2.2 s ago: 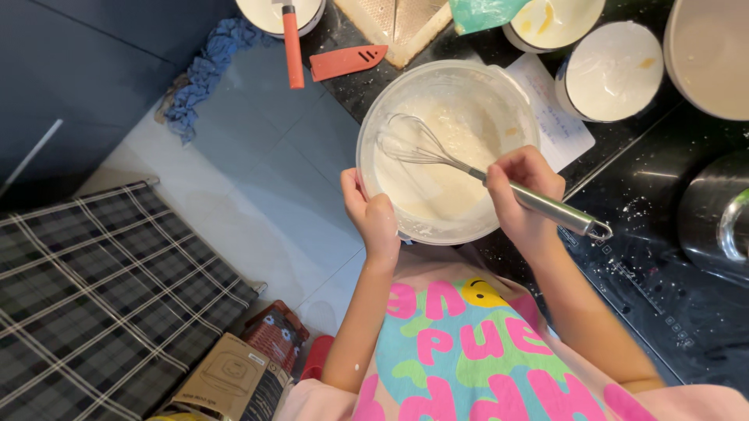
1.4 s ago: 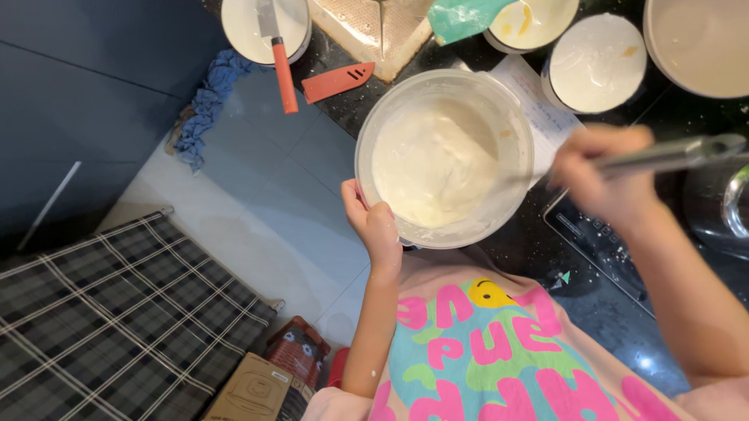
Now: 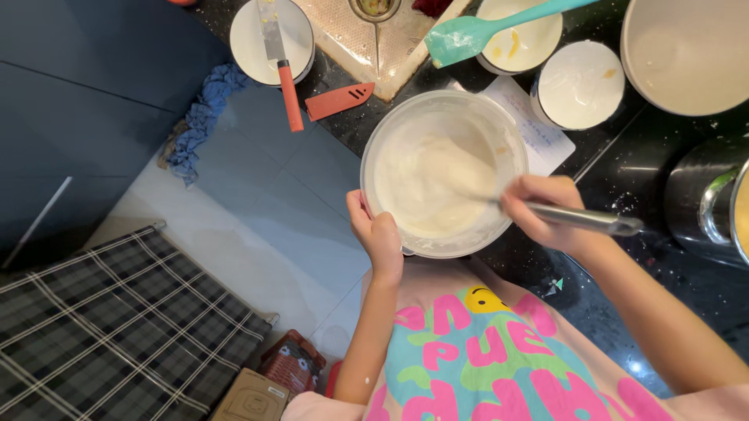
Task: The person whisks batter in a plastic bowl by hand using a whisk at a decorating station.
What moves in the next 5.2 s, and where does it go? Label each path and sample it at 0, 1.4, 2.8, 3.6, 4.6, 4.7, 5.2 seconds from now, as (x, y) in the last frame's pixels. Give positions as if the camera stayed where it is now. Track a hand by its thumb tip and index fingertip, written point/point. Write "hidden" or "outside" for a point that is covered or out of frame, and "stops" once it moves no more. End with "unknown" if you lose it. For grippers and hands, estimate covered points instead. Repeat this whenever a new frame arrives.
metal whisk: (509, 203) (545, 233) (541, 198) (523, 213) (575, 171) (529, 167) (554, 180)
left hand: (384, 217)/(376, 196) (382, 228)/(373, 212) (380, 228)/(369, 216) (382, 219)/(371, 202) (383, 220)/(374, 202) stops
right hand: (522, 191)/(525, 199) (551, 220)/(559, 229) (554, 204)/(566, 221) (532, 197)/(536, 200) (555, 161)/(558, 174) (535, 168)/(539, 177) (547, 172)/(550, 187)

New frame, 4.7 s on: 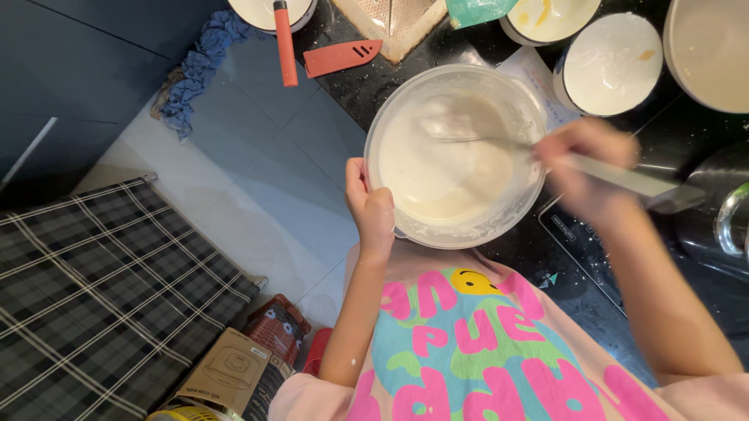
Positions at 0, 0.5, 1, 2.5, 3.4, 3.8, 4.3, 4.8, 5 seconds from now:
metal whisk: (541, 150) (565, 166) (561, 173) (568, 208) (553, 173) (529, 201) (537, 178) (540, 158) (543, 162)
right hand: (547, 151)/(551, 161) (559, 157)/(560, 173) (562, 166)/(567, 183) (586, 189)/(590, 216) (549, 177)/(552, 191) (540, 189)/(545, 196) (543, 173)/(547, 184) (542, 159)/(553, 171) (532, 161)/(540, 169)

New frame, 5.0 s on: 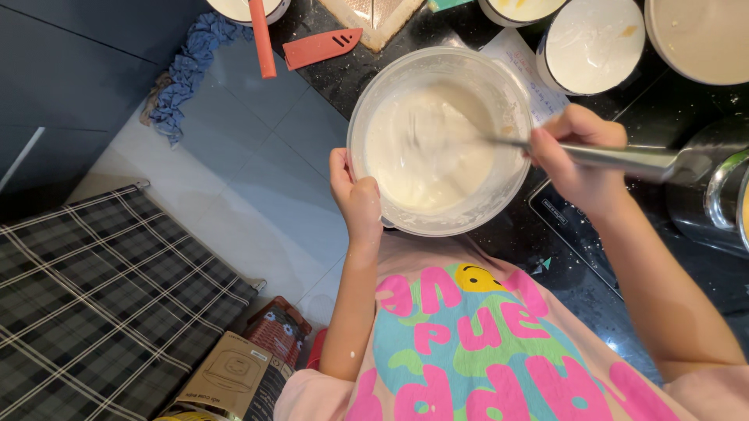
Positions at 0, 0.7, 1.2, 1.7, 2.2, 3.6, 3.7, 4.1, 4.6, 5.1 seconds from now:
metal whisk: (532, 146) (504, 160) (546, 163) (570, 181) (564, 169) (539, 186) (557, 166) (564, 179) (491, 172) (494, 163)
right hand: (521, 146)/(529, 153) (498, 151)/(512, 158) (538, 155)/(552, 167) (573, 167)/(582, 183) (576, 150)/(582, 178) (547, 168)/(552, 179) (556, 163)/(562, 185) (569, 168)/(583, 180) (563, 211)/(545, 188) (561, 214)/(550, 182)

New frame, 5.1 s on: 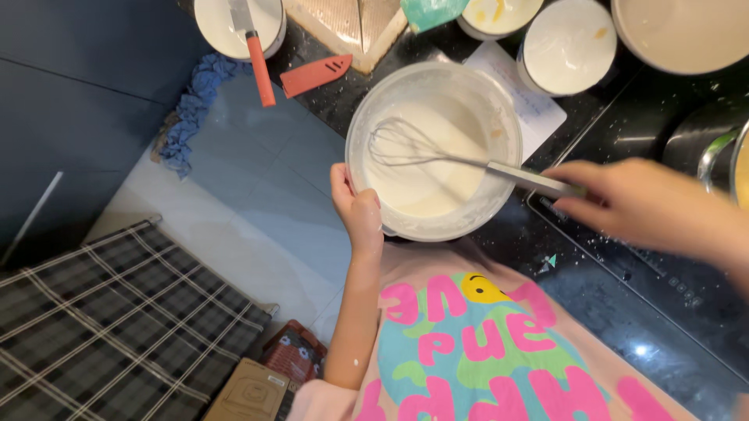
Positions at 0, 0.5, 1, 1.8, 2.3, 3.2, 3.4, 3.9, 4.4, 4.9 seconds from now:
metal whisk: (489, 166) (472, 192) (498, 210) (508, 161) (494, 191) (508, 163) (513, 160) (494, 197) (490, 210) (503, 178)
clear plastic mixing bowl: (434, 152) (436, 153) (433, 153) (424, 151) (413, 143) stops
left hand: (370, 195)/(360, 179) (373, 199)/(361, 182) (375, 205)/(365, 188) (369, 207)/(354, 191) (364, 206)/(350, 190) (367, 210)/(354, 200) stops
right hand: (559, 209)/(546, 180) (503, 220)/(509, 216) (546, 213)/(523, 185) (546, 200)/(538, 170) (562, 205)/(537, 180) (540, 217)/(527, 203) (544, 216)/(531, 202) (538, 206)/(520, 188) (554, 208)/(540, 193) (547, 208)/(532, 199)

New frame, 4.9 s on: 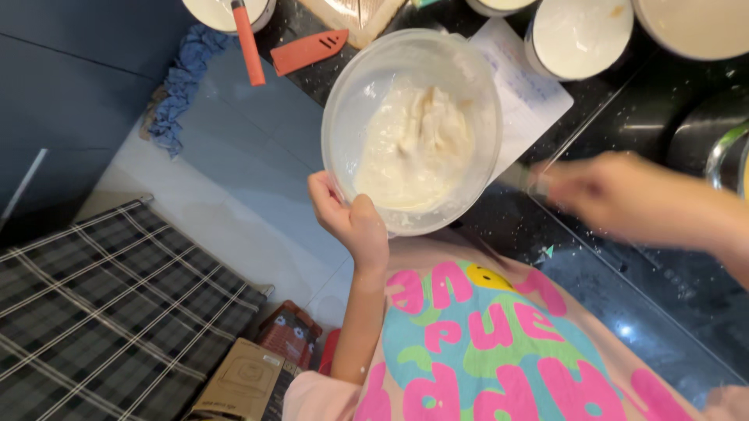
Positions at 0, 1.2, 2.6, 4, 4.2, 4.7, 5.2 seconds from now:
metal whisk: (503, 171) (513, 155) (464, 149) (465, 138) (503, 153) (518, 147) (505, 212)
clear plastic mixing bowl: (412, 133) (416, 132) (418, 137) (416, 141) (413, 142) (420, 138) (426, 140)
left hand: (358, 200)/(346, 186) (360, 198)/(349, 184) (362, 202)/(352, 190) (366, 209)/(354, 197) (362, 208)/(349, 197) (370, 207)/(356, 195) (375, 208)/(362, 202)
right hand: (549, 204)/(533, 194) (555, 215)/(534, 203) (490, 195)/(483, 165) (513, 187)/(492, 160) (564, 183)/(554, 166) (573, 185)/(563, 162) (542, 232)/(520, 216)

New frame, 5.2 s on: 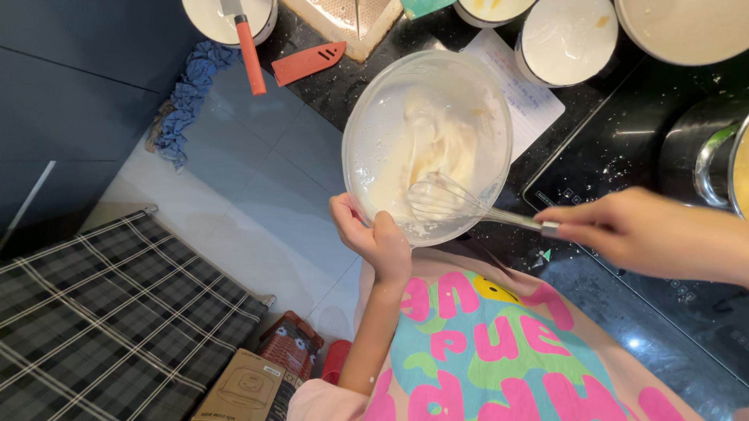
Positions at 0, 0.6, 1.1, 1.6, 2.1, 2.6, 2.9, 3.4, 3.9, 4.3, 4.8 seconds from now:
metal whisk: (506, 218) (504, 217) (515, 172) (507, 194) (511, 185) (490, 138) (469, 163) (476, 182) (529, 175) (532, 157) (496, 179)
left hand: (378, 216)/(366, 210) (376, 217)/(364, 211) (376, 217)/(364, 206) (379, 214)/(368, 204) (378, 210)/(358, 196) (377, 206)/(361, 190) stops
right hand: (542, 236)/(521, 221) (545, 236)/(523, 221) (571, 202)/(557, 183) (559, 214)/(549, 203) (560, 233)/(548, 197) (533, 147)/(533, 137) (460, 151)/(471, 167) (466, 178)/(480, 181) (518, 181)/(535, 177) (519, 158)/(538, 162) (500, 169)/(506, 167)

